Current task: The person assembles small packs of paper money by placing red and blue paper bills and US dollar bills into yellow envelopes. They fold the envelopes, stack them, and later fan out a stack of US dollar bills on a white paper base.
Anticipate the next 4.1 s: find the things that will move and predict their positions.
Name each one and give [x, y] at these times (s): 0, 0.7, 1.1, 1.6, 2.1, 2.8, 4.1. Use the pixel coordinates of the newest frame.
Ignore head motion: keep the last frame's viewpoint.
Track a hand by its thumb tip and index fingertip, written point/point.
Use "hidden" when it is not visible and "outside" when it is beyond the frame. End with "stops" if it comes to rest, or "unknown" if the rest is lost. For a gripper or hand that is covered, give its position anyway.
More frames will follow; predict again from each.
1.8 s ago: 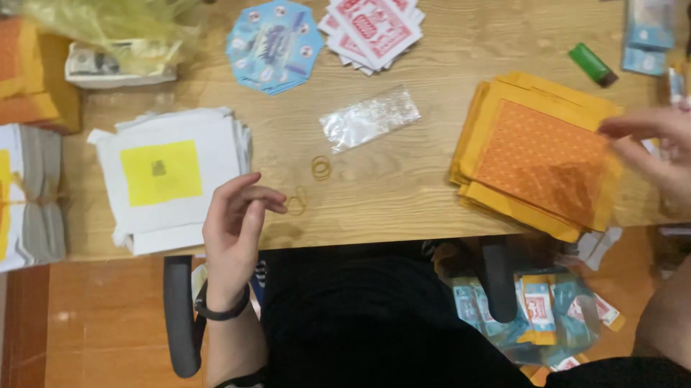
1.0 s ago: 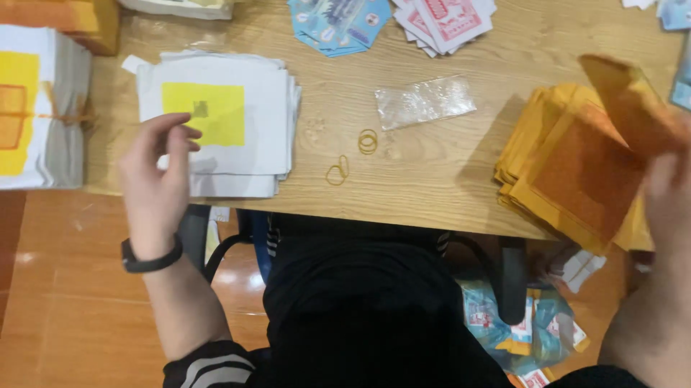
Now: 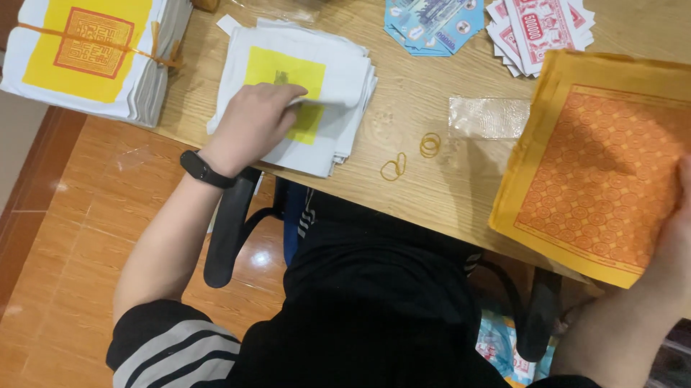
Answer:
orange patterned paper sheets: [605, 172] [564, 160] [507, 160] [508, 159] [518, 152] [544, 138] [498, 154]
white paper sheets with yellow square: [287, 78] [495, 172] [496, 177] [499, 174] [495, 174] [517, 149] [486, 161]
left hand: [292, 106]/[304, 93] [467, 125]/[468, 128] [469, 131]/[466, 131] [473, 127]/[450, 97] [477, 143]/[445, 144] [461, 147]/[462, 132] [426, 142]/[428, 123]
right hand: [685, 157]/[687, 151] [568, 162]/[585, 138] [554, 174]/[567, 141] [556, 174]/[570, 141] [664, 198]/[579, 174] [591, 157]/[595, 139] [561, 180]/[558, 165]

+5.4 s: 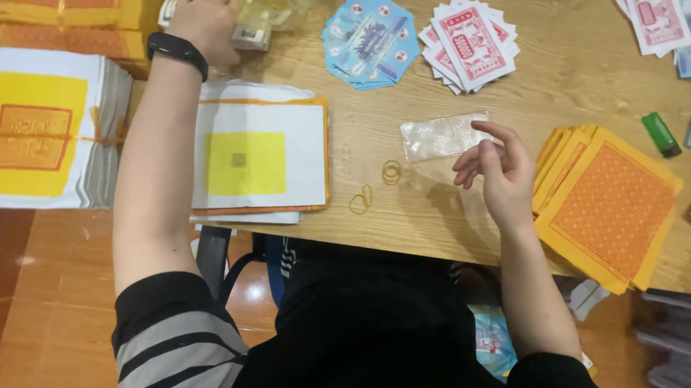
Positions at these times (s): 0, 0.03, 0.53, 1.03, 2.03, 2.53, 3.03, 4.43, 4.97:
thick banded stack of dollar bills: hidden hidden hidden [173, 61] [456, 123] [474, 110] [458, 116] [473, 177] [567, 92]
stack of dollar bills: hidden hidden hidden hidden hidden hidden hidden [419, 206] [425, 192]
right hand: [483, 139]/[471, 125] [485, 141]/[474, 126] [491, 151]/[485, 128] [462, 167]/[447, 157] [449, 171]/[472, 111] [443, 163]/[481, 123] [469, 184]/[466, 127] [448, 187]/[451, 154] [551, 95]/[556, 91]

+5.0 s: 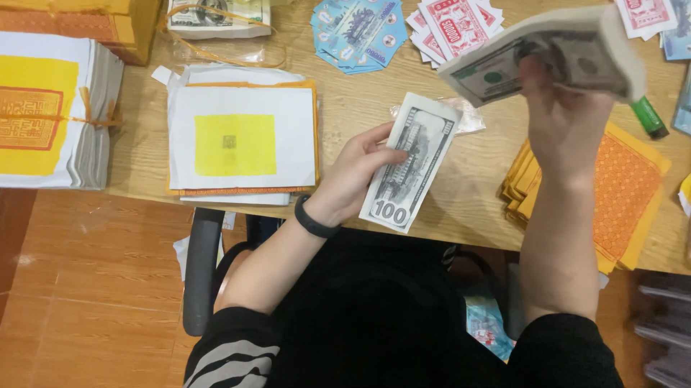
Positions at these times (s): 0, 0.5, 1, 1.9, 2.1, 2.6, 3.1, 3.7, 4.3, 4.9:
thick banded stack of dollar bills: [545, 56] [288, 33] [250, 34] [200, 36] stops
stack of dollar bills: [411, 162] [153, 175] [106, 189] [392, 179] [412, 172] [398, 172] [412, 153] [414, 159] [386, 163] [394, 173]
green lighter: [649, 117] [649, 117] [649, 117] [649, 117] [649, 117] [643, 103] [530, 107] [402, 178] [357, 190] [382, 199]
small white paper strip: hidden hidden hidden [376, 235] [400, 235] [432, 234] stops
left hand: [407, 161]/[417, 132] [148, 182]/[133, 153] [99, 199]/[84, 175] [393, 170]/[409, 149] [396, 141]/[436, 128] [396, 137]/[430, 124] [400, 119]/[443, 99] [374, 103]/[439, 100] [347, 119]/[405, 128] [372, 128]/[400, 154]
right hand: [528, 58]/[534, 54] [288, 36]/[287, 29] unknown

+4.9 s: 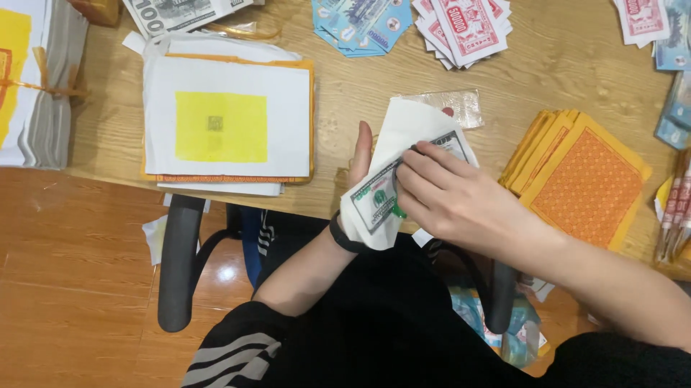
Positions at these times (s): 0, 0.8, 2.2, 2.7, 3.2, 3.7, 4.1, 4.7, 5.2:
stack of dollar bills: [408, 175] [388, 165] [380, 166] [402, 171] [397, 160] [396, 167] [394, 162] [402, 159] [398, 169]
green lighter: [401, 205] [376, 150] [371, 160] [408, 200] [406, 157] [401, 186] [428, 169] [409, 158] [396, 178]
left hand: [384, 123]/[412, 154] [334, 105]/[410, 94] [303, 127]/[344, 103] [311, 121]/[354, 100] [310, 136]/[351, 115] [312, 141]/[353, 120] [304, 148]/[345, 127] [350, 130]/[399, 105] [362, 145]/[413, 118]
right hand: [405, 187]/[407, 186] [381, 164]/[388, 151] [376, 175]/[384, 160] [416, 193]/[412, 187] [410, 168]/[412, 148] [416, 176]/[407, 173] [434, 172]/[431, 154] [411, 167]/[417, 151] [392, 187]/[398, 169]

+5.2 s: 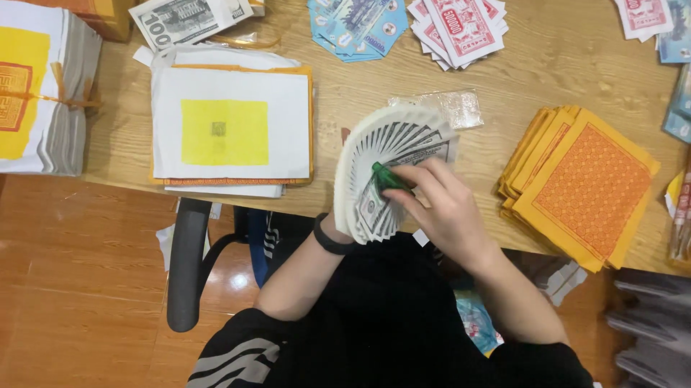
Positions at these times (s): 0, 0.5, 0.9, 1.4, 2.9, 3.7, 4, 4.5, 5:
stack of dollar bills: [393, 170] [415, 183] [447, 158] [426, 162] [414, 162] stops
thin bunch of dollar bills: hidden hidden hidden hidden hidden [452, 144] [451, 127] [444, 117] [464, 118]
green lighter: [390, 179] [415, 187] [438, 169] [416, 172] hidden [506, 141] stops
left hand: [356, 148]/[407, 121] [360, 161]/[412, 153] [410, 191]/[404, 161] [391, 171]/[369, 117] [394, 172]/[398, 167] [428, 158]/[419, 126] [417, 124]/[415, 128] [415, 122]/[427, 105] [435, 135]/[442, 121]
right hand: [388, 188]/[393, 171] [406, 191]/[420, 184] [425, 167]/[438, 163] [410, 176]/[415, 166] [450, 136]/[443, 125] [462, 158]/[463, 91] [476, 112]/[495, 63] [458, 120]/[460, 99] [459, 124]/[464, 101]

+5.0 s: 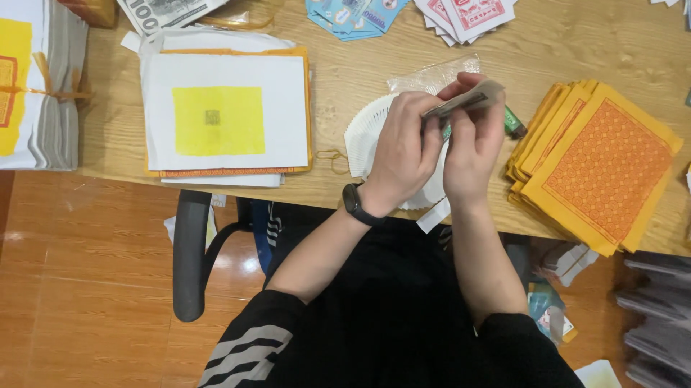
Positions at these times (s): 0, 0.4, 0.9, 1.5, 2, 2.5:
stack of dollar bills: [394, 151] [394, 151] [394, 151] [394, 151] [417, 140] [405, 137]
thin bunch of dollar bills: [464, 100] [434, 134] [381, 119] [394, 100] [604, 25] [597, 23]
left hand: [434, 118]/[442, 102] [436, 150]/[453, 131] [394, 127]/[415, 82] [414, 125]/[412, 74] [412, 173]/[421, 155] [407, 171]/[416, 154]
right hand: [460, 105]/[465, 80] [455, 94]/[466, 63] [410, 186]/[414, 108] [452, 123]/[456, 110] [623, 43]/[637, 41] [466, 91]/[432, 81]

